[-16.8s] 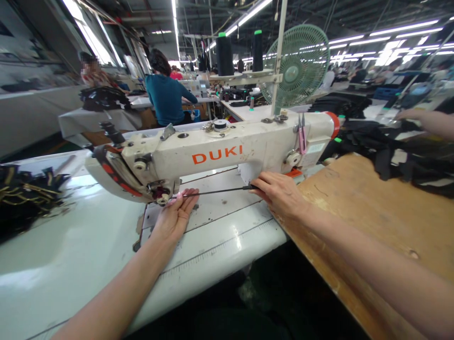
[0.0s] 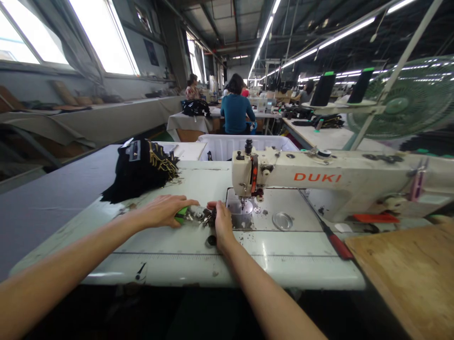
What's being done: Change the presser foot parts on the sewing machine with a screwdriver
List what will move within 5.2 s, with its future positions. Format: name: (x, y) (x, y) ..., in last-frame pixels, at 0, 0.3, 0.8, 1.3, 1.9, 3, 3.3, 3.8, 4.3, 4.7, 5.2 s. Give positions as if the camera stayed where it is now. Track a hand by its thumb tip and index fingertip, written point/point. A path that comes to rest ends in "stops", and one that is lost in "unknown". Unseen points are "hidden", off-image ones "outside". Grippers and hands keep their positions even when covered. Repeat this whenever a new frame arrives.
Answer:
clear jar with green label: (186, 214) (182, 217) (176, 218) (173, 217) (165, 216) (164, 215) (155, 219) (156, 219) (158, 215) (163, 214) (168, 206)
round black part: (211, 241) (211, 241) (200, 258) (209, 234) stops
left hand: (177, 222)/(198, 204) (177, 225)/(197, 204) (173, 225)/(194, 205) (170, 223)/(184, 208) (165, 223)/(174, 205) (163, 224)/(179, 202) (159, 228)/(178, 206) (165, 215)/(179, 212) (166, 214)/(182, 208) (157, 224)/(182, 208) (153, 219)/(159, 198)
right hand: (220, 202)/(208, 206) (217, 202)/(206, 205) (195, 253)/(203, 213) (196, 248)/(207, 208) (194, 240)/(206, 210) (196, 239)/(207, 211) stops

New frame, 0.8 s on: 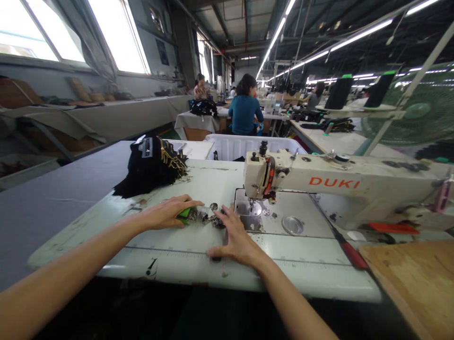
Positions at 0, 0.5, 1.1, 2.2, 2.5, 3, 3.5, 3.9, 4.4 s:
clear jar with green label: (186, 215) (183, 214) (176, 213) (175, 212) (166, 216) (168, 216) (169, 212) (174, 212) (179, 203)
round black part: (216, 258) (220, 234) stops
left hand: (183, 223)/(204, 204) (180, 221)/(194, 207) (176, 220)/(184, 203) (173, 221)/(189, 200) (170, 225)/(188, 204) (176, 213)/(189, 210) (177, 211)/(192, 206) (168, 221)/(192, 206) (164, 216)/(170, 195)
right hand: (206, 252)/(213, 212) (204, 246)/(216, 208) (203, 239)/(215, 210) (205, 238)/(216, 211) stops

